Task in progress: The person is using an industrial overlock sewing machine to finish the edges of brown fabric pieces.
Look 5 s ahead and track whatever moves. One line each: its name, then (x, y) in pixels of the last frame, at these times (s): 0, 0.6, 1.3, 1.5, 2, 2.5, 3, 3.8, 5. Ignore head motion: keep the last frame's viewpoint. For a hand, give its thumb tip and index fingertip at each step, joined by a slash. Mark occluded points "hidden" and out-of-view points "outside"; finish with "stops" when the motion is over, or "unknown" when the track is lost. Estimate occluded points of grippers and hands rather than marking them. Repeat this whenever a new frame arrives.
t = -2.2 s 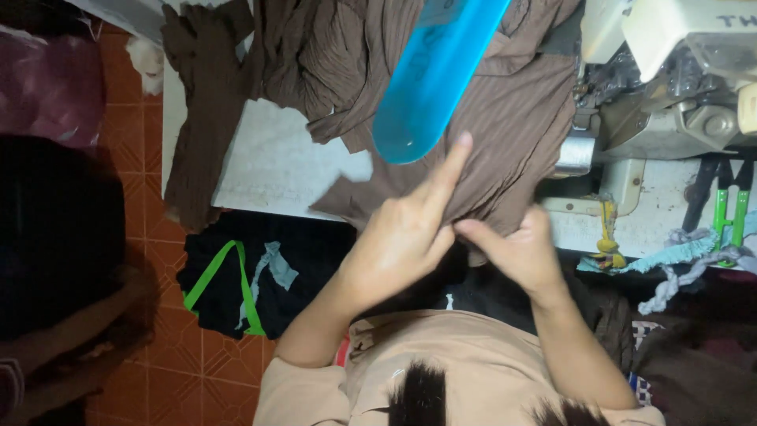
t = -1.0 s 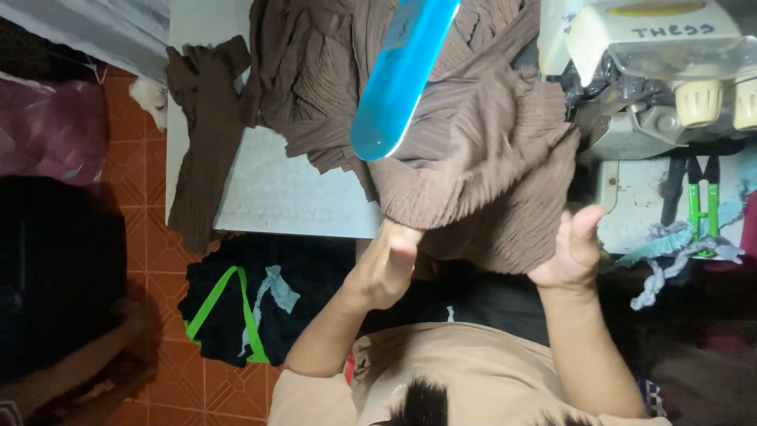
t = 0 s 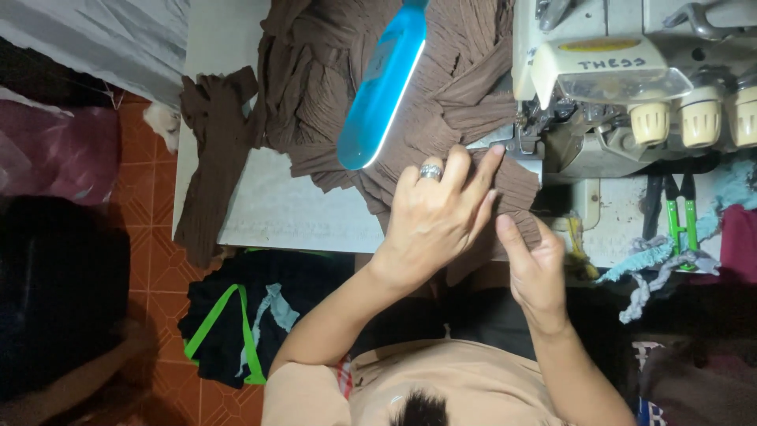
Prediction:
brown crinkled garment: (432, 112) (436, 144) (411, 151) (414, 149) (408, 138) (417, 149) (426, 104) (436, 94) (426, 80)
brown ribbed fabric strip: (220, 106) (220, 106) (219, 129) (217, 122) (230, 99) (193, 104) (421, 181) (465, 187) (439, 164)
left hand: (493, 190)/(498, 143) (359, 135)/(354, 111) (229, 127)/(230, 127) (200, 105)/(202, 94) (233, 81)/(206, 105) (160, 52)/(151, 47) (514, 233)/(488, 215) (508, 144)/(502, 137) (520, 211)/(528, 157)
right hand: (504, 217)/(500, 200) (508, 206)/(507, 191) (515, 204)/(517, 183) (515, 202)/(519, 179) (518, 203)/(519, 178) (520, 198)/(517, 181) (515, 214)/(519, 182) (556, 214)/(541, 202) (545, 202)/(531, 183)

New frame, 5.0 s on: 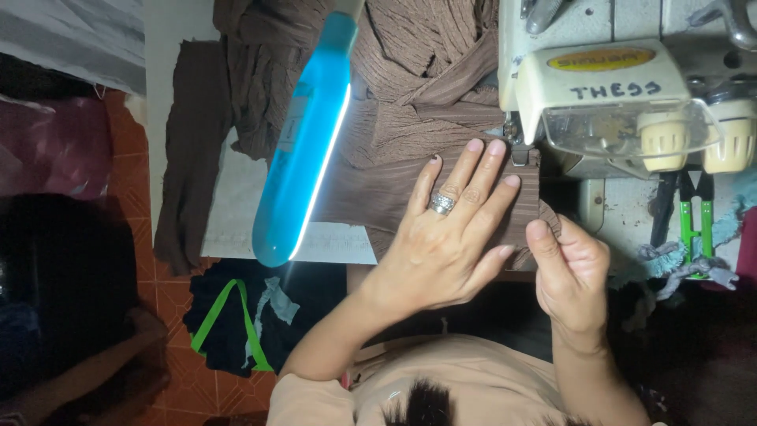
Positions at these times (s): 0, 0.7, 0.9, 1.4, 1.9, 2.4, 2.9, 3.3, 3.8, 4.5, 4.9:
brown crinkled garment: (396, 89) (395, 104) (395, 105) (397, 97) (380, 100) (401, 134) (396, 113) (414, 71) (372, 113) (430, 203) (406, 192)
brown ribbed fabric strip: (414, 189) (424, 200) (424, 199) (422, 191) (420, 139) (418, 199) hidden hidden hidden hidden hidden
left hand: (505, 243)/(514, 182) (489, 264)/(517, 248) (495, 263)/(517, 249) (485, 248)/(500, 227) (459, 168)/(490, 135) (400, 243)/(390, 194) (322, 67)/(306, 24) (380, 51)/outside (299, 104)/(273, 121) (510, 398)/(532, 354) (284, 218)/(291, 214)
right hand: (536, 225)/(521, 199) (522, 251)/(517, 239) (529, 256)/(517, 241) (524, 239)/(518, 248) (530, 181)/(519, 230) (425, 259)/(423, 249) (431, 310)/(422, 303) (428, 342)/(420, 333) (445, 359)/(437, 348) (465, 305)/(470, 266) (546, 287)/(538, 261)

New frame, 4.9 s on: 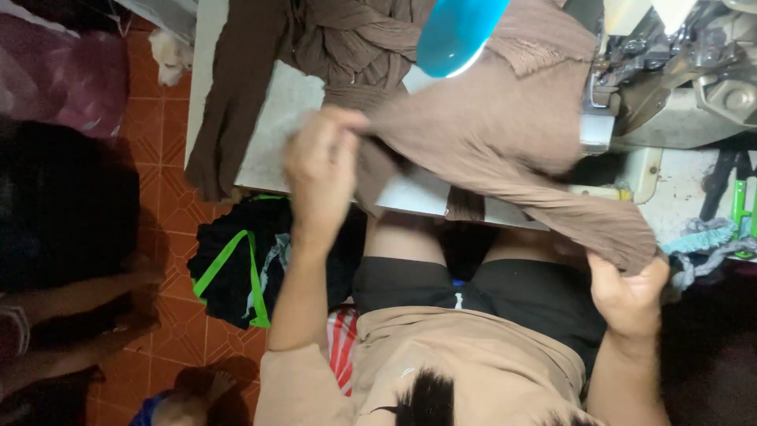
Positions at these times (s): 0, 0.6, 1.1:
brown crinkled garment: (479, 124) (490, 124) (483, 88)
left hand: (354, 132)/(364, 128) (331, 1)/(337, 41) (492, 209)/(480, 160)
right hand: (596, 244)/(593, 216) (741, 236)/(720, 186) (453, 338)/(447, 322)

